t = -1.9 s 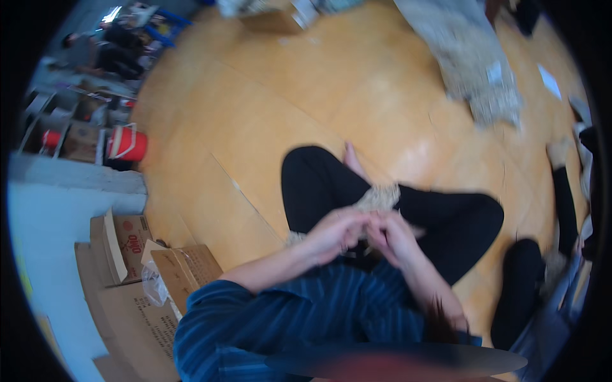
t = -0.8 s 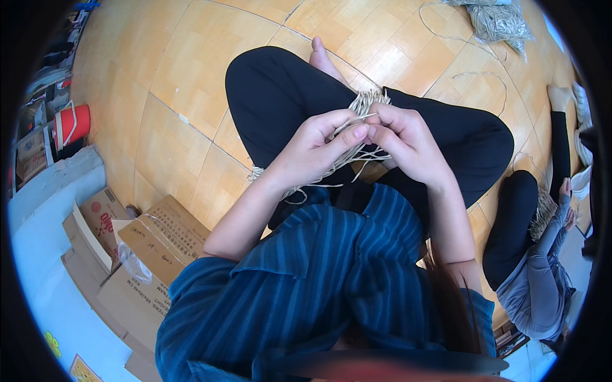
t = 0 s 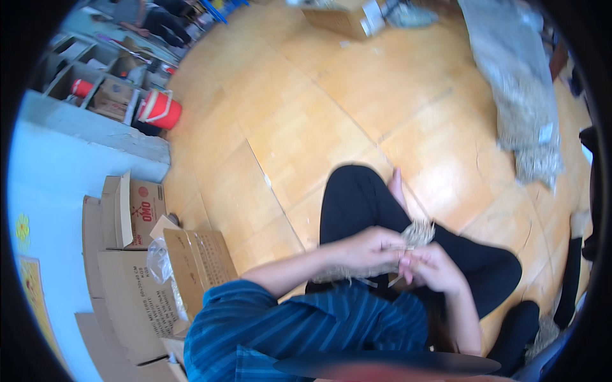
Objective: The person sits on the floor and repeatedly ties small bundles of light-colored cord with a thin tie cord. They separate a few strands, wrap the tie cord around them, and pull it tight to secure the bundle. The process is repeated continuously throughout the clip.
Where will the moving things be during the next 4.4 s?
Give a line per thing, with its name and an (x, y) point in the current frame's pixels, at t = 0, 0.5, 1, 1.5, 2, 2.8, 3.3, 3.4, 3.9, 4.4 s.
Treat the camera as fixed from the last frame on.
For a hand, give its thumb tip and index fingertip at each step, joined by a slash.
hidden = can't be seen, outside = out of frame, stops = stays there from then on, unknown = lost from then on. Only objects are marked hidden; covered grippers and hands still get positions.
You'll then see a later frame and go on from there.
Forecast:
bundle of beige cords: (375, 260) (374, 258) (372, 259) (397, 251) (382, 256) (369, 258) (382, 263) (386, 262) (391, 256) (396, 252)
left hand: (407, 258)/(401, 264) (395, 240)/(393, 250) (386, 239)/(377, 246) (401, 242)/(407, 247) (343, 187)/(352, 202) (382, 206)/(391, 204) (402, 247)/(402, 244) (408, 250)/(405, 250) (408, 263)/(406, 264) (411, 277)/(399, 288)
right hand: (404, 259)/(403, 274) (412, 248)/(411, 263) (409, 246)/(410, 261) (419, 256)/(412, 267) (415, 213)/(422, 220) (385, 241)/(383, 240) (410, 246)/(405, 254) (415, 247)/(410, 255) (411, 268)/(413, 273) (409, 282)/(409, 285)

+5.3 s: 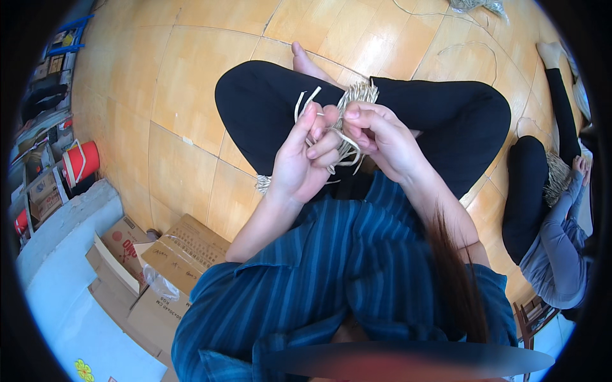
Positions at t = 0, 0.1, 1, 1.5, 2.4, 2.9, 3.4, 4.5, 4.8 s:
bundle of beige cords: (333, 138) (330, 140) (331, 142) (340, 139) (323, 167) (324, 152) (341, 136) (332, 143) (335, 148)
single long beige cord: hidden hidden hidden hidden hidden (391, 84) hidden (468, 45) (465, 43)
left hand: (307, 104)/(310, 127) (308, 106)/(306, 130) (222, 127)/(239, 134) (260, 90)/(278, 103) (296, 80)/(321, 99) (312, 101)/(334, 104) (296, 101)/(321, 105) (255, 92)/(267, 109) (233, 89)/(255, 95)
right hand: (351, 114)/(360, 135) (349, 121)/(360, 141) (591, 169)/(586, 181) (490, 125)/(488, 123) (334, 127)/(333, 104) (446, 22)/(428, 35) unknown

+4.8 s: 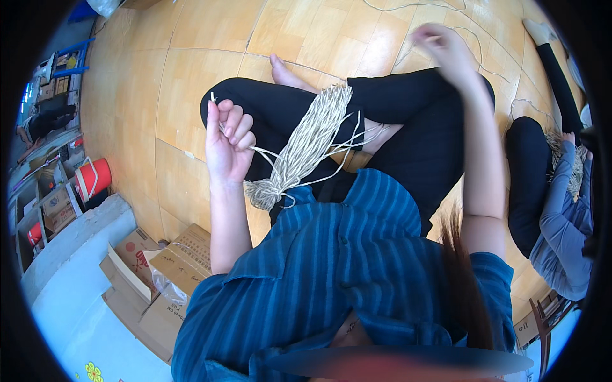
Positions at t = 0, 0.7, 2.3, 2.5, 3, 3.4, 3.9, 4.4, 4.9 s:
bundle of beige cords: (304, 148) (298, 154) (293, 162) (291, 156) (287, 157) (285, 164) (291, 155) (290, 144) (282, 148)
left hand: (209, 105)/(225, 108) (225, 111)/(252, 108) (294, 122)/(302, 120) (289, 114)/(300, 116) (296, 129)/(301, 135) (309, 146)/(312, 148) (299, 133)/(315, 139) (280, 145)/(277, 165) (286, 153)/(278, 177)
right hand: (416, 43)/(418, 40) (323, 92)/(325, 89) (302, 109)/(301, 110) (309, 94)/(310, 98) (301, 133)/(313, 143) (313, 152)/(320, 158) (326, 135)/(337, 156) (317, 149)/(331, 172) (333, 158)/(346, 183)

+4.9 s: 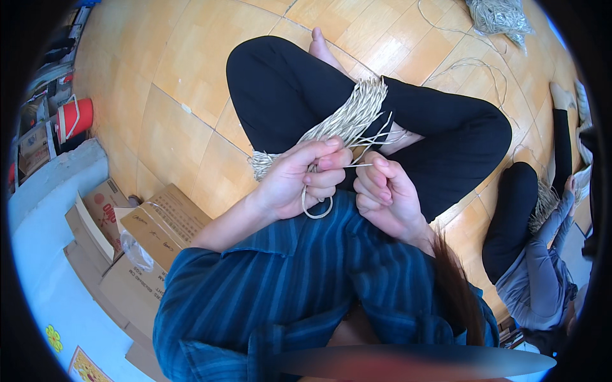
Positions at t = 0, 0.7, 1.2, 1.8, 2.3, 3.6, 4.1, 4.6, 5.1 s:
bundle of beige cords: (330, 129) (339, 130) (335, 136) (341, 137) (341, 129) (321, 141) (326, 137) (321, 142) (313, 143)
left hand: (334, 136)/(319, 159) (335, 108)/(353, 124) (343, 109)/(355, 119) (344, 115)/(352, 125) (354, 70)/(354, 81) (231, 63)/(241, 57) (292, 70)/(308, 68) (266, 69)/(289, 71) (269, 74)/(294, 88)
right hand: (380, 155)/(386, 182) (359, 134)/(355, 145) (357, 107)/(347, 101) (375, 86)/(355, 83) (380, 33)/(372, 35) (349, 92)/(361, 93) (374, 86)/(379, 79) (357, 99)/(363, 88) (323, 116)/(321, 114)

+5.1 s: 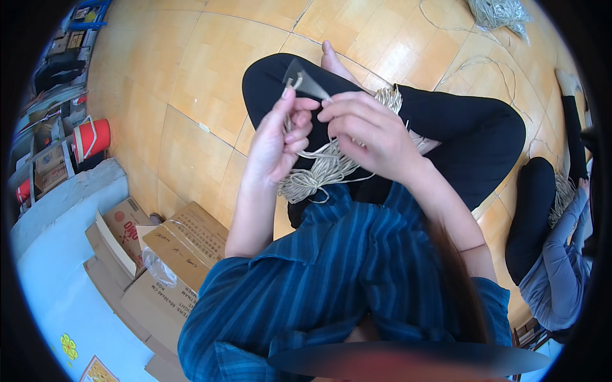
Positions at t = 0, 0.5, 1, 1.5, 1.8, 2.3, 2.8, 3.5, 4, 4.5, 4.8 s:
bundle of beige cords: (333, 158) (341, 156) (348, 151) (358, 146) (359, 146) (349, 153) (359, 146) (349, 149) (341, 151) stops
left hand: (284, 91)/(310, 104) (317, 91)/(337, 87) (336, 99)/(340, 91) (366, 100)/(369, 102) (349, 93)/(357, 98) (338, 98)/(345, 112) (335, 111)/(327, 134) (318, 114)/(340, 114) (238, 94)/(253, 96) (332, 102)/(339, 94) (324, 98)/(331, 95)
right hand: (340, 130)/(338, 128) (349, 121)/(350, 122) (372, 96)/(374, 91) (375, 80)/(363, 88) (381, 69)/(368, 74) (363, 135)/(369, 142) (384, 141)/(393, 162) (371, 135)/(358, 145) (368, 102)/(376, 99) (338, 118)/(341, 117) (354, 108)/(361, 87)

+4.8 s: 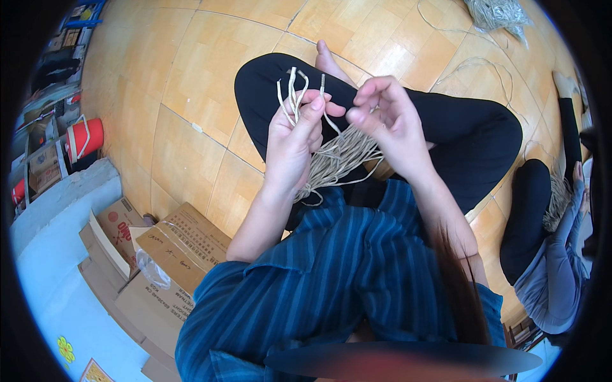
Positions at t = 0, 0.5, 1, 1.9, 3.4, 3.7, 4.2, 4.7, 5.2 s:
bundle of beige cords: (337, 158) (335, 159) (334, 155) (340, 155) (360, 138) (342, 151) (334, 149) (326, 158) (332, 152)
left hand: (318, 100)/(326, 96) (343, 128)/(344, 118) (343, 123)/(342, 125) (312, 111)/(309, 131) (313, 138)/(314, 155) (280, 102)/(295, 93) (189, 118)/(206, 127) (305, 106)/(316, 96) (318, 110)/(324, 108)
right hand: (349, 110)/(357, 88) (354, 126)/(353, 142) (357, 133)/(358, 129) (370, 106)/(367, 125) (369, 166)/(358, 174) (365, 83)/(375, 84) (379, 93)/(376, 95) (319, 119)/(321, 114) (351, 102)/(354, 94)

